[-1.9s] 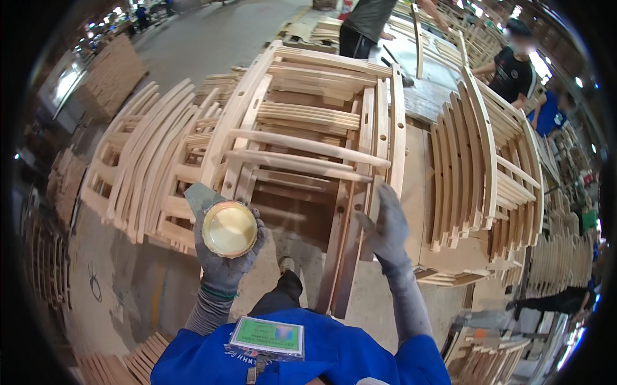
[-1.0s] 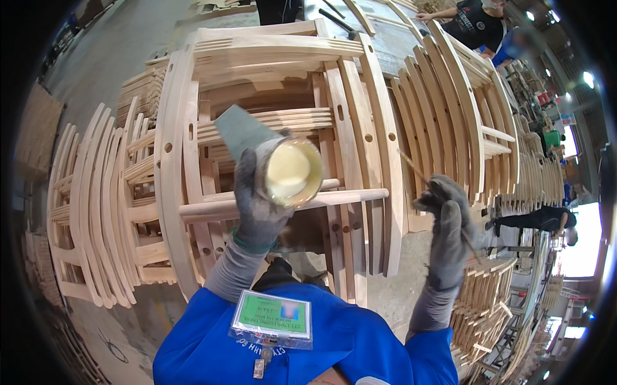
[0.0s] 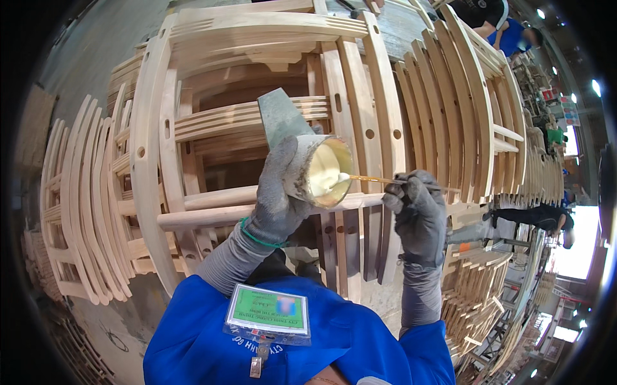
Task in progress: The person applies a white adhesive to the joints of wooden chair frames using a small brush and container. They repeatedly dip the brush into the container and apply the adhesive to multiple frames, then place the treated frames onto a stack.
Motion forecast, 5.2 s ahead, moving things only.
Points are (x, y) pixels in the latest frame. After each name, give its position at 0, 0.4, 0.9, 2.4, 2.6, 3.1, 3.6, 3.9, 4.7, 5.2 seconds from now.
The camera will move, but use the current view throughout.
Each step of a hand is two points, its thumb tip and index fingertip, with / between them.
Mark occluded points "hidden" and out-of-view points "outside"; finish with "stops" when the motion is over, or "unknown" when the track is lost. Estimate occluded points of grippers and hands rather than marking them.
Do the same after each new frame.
glue cup with flat metal handle: (318, 170) (317, 168) (316, 173) (239, 217) (205, 225) (209, 225) (224, 228) (224, 230) (214, 226) (210, 229)
thin glue brush stick: (397, 182) (404, 171) (447, 131) (337, 215) (304, 186) (151, 98) (132, 100) (137, 120) (132, 108) (133, 127)
left hand: (285, 139)/(325, 135) (281, 140)/(320, 136) (274, 140)/(315, 137) (194, 211)/(224, 173) (171, 227)/(197, 186) (190, 237)/(197, 207) (217, 238)/(203, 216) (202, 238)/(212, 211) (175, 236)/(195, 200) (171, 235)/(191, 201)
right hand: (417, 185)/(414, 176) (425, 163)/(416, 165) (435, 125)/(437, 127) (350, 218)/(355, 199) (330, 181)/(319, 169) (142, 80)/(153, 78) (123, 127)/(135, 119) (133, 146)/(135, 137) (131, 136)/(137, 127) (130, 146)/(129, 146)

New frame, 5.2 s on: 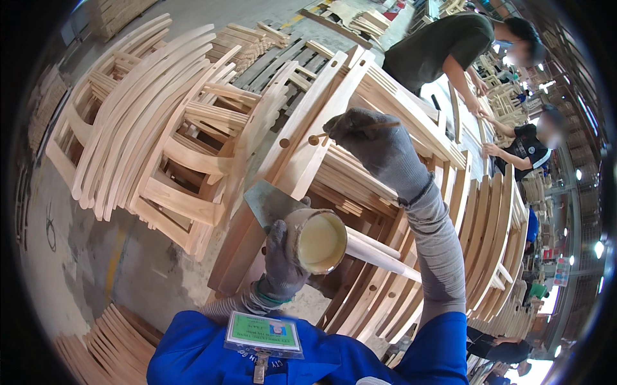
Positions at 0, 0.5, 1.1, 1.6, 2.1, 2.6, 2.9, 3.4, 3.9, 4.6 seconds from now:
glue cup with flat metal handle: (315, 240) (316, 222) (353, 230) (357, 219) (365, 217) (365, 217) (364, 222) (357, 252) (361, 263) (380, 279)
thin glue brush stick: (357, 130) (447, 252) (372, 348) (367, 333) (363, 331) (370, 325) (371, 324) (374, 324) (373, 328) (445, 352)
left hand: (271, 222)/(306, 207) (303, 235)/(288, 207) (331, 209)/(360, 206) (340, 200)/(371, 202) (353, 197)/(383, 206) (357, 197)/(385, 203) (357, 204)/(384, 209) (353, 239)/(376, 240) (353, 249)/(382, 249) (367, 251)/(398, 255)
right hand: (338, 136)/(335, 135) (449, 266)/(456, 260) (386, 336)/(407, 336) (366, 321)/(392, 327) (360, 320)/(388, 327) (359, 319)/(386, 326) (359, 319)/(385, 325) (362, 321)/(388, 327) (363, 323)/(390, 330) (442, 356)/(451, 350)

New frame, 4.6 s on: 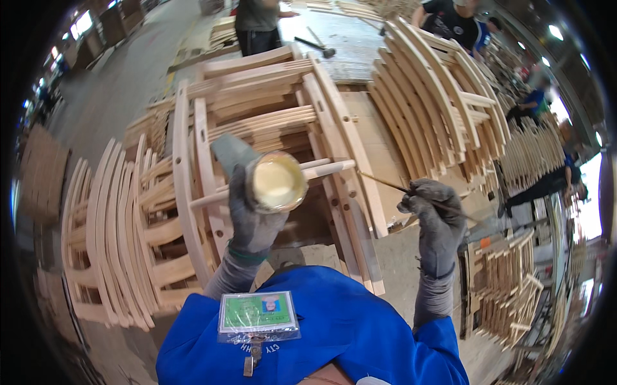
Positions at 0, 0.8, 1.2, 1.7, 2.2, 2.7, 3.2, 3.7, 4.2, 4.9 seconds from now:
glue cup with flat metal handle: (275, 181) (292, 170) (293, 164) (284, 169) (284, 170) (277, 171) (272, 175) (268, 168) (259, 178) (220, 209)
thin glue brush stick: (416, 195) (358, 147) (356, 144) (375, 97) (361, 103) (366, 100) (361, 96) (370, 99) (313, 143) (193, 122)
left hand: (235, 168)/(272, 154) (261, 154)/(288, 144) (265, 152)/(291, 142) (254, 161)/(279, 152) (255, 162)/(278, 152) (248, 164)/(271, 154) (239, 172)/(260, 160) (235, 162)/(262, 148) (228, 174)/(251, 159) (234, 218)/(198, 212)
right hand: (417, 202)/(420, 189) (369, 142)/(368, 139) (367, 134)/(360, 136) (365, 94)/(369, 98) (353, 109)/(355, 106) (357, 104)/(360, 101) (352, 103)/(356, 101) (360, 103)/(360, 96) (311, 146)/(312, 135) (191, 110)/(193, 112)

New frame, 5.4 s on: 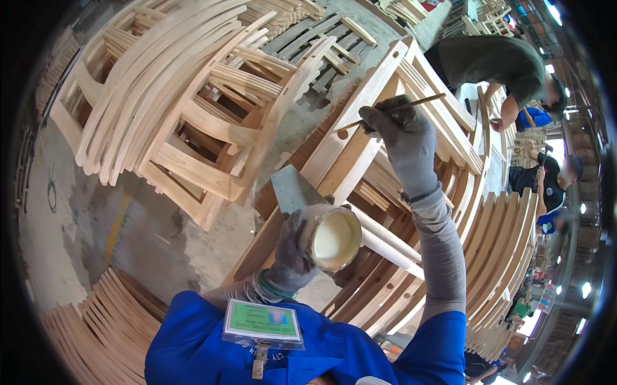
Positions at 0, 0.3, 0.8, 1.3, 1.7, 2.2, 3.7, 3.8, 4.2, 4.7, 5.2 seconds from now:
glue cup with flat metal handle: (329, 237) (329, 237) (331, 235) (329, 242) (399, 330) outside (436, 352) (435, 350) (431, 347) (429, 308) (435, 229)
thin glue brush stick: (393, 111) (384, 114) (404, 131) (451, 270) (442, 349) outside (429, 379) (431, 378) (452, 353) (453, 337) (437, 298)
left hand: (313, 226)/(326, 207) (299, 221)/(325, 208) (297, 215)/(327, 203) (294, 229)/(291, 193) (352, 274)/(382, 270) (372, 370)/(382, 374) (429, 329)/(431, 328) (428, 327)/(429, 326) (416, 327)/(421, 319) (414, 287)/(415, 280) (427, 209)/(423, 205)
right hand: (367, 115)/(373, 117) (360, 123)/(365, 123) (380, 135)/(378, 124) (452, 272)/(462, 263) (439, 345)/(442, 342) outside (430, 377)/(429, 376) (431, 374)/(431, 373) (448, 350)/(450, 347) (443, 336)/(449, 334) (423, 304)/(431, 296)

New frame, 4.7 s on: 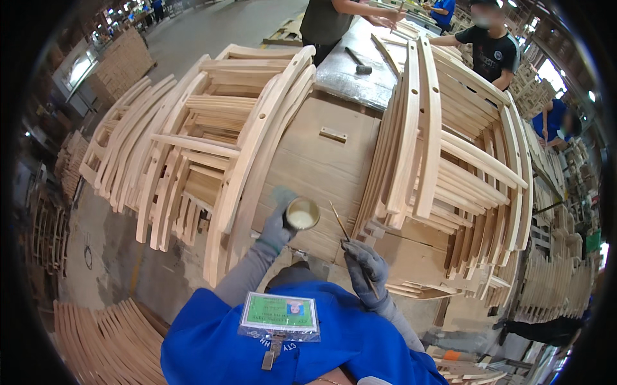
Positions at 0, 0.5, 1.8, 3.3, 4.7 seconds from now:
glue cup with flat metal handle: (301, 214) (333, 153) (332, 145) hidden hidden
thin glue brush stick: (353, 247) (337, 211) (322, 172) hidden hidden
wooden chair frame: hidden hidden (479, 131) (476, 138) (472, 120)
left hand: (288, 201)/(295, 197) (326, 144)/(327, 146) (306, 170)/(299, 166) (421, 169)/(416, 147) (398, 170)/(382, 166)
right hand: (348, 257)/(347, 245) (329, 230)/(329, 212) (342, 276)/(348, 261) (450, 336)/(454, 331) (522, 195)/(526, 175)

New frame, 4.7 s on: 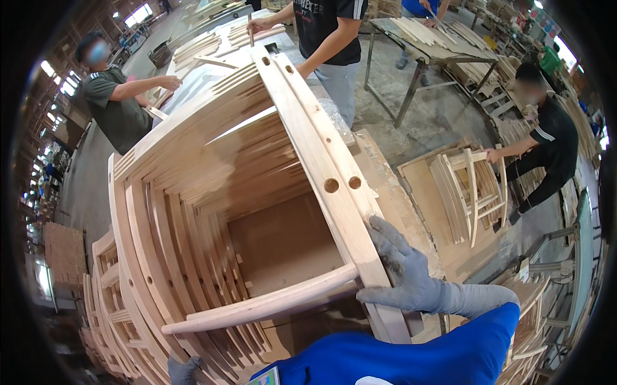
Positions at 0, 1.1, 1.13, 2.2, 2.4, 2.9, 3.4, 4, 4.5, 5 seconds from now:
wooden chair frame: (227, 212) (252, 219) (252, 219) (253, 211) (253, 214) (251, 223) (224, 219) (221, 221) (217, 222) (205, 228)
left hand: (196, 357)/(191, 351) (204, 364)/(199, 358) (204, 365)/(199, 358) (213, 357)/(210, 354) (213, 357)/(207, 350) (208, 359)/(209, 361) (184, 348)/(182, 337) (192, 337)/(158, 326) (189, 331)/(155, 326) (188, 342)/(155, 337)
right hand: (359, 296)/(368, 230) (381, 303)/(390, 236) (382, 303)/(392, 236) (419, 267)/(427, 215) (414, 263)/(409, 226) (402, 273)/(412, 222) (351, 277)/(360, 222) (350, 282)/(365, 207) (348, 273)/(363, 211) (340, 274)/(356, 208)

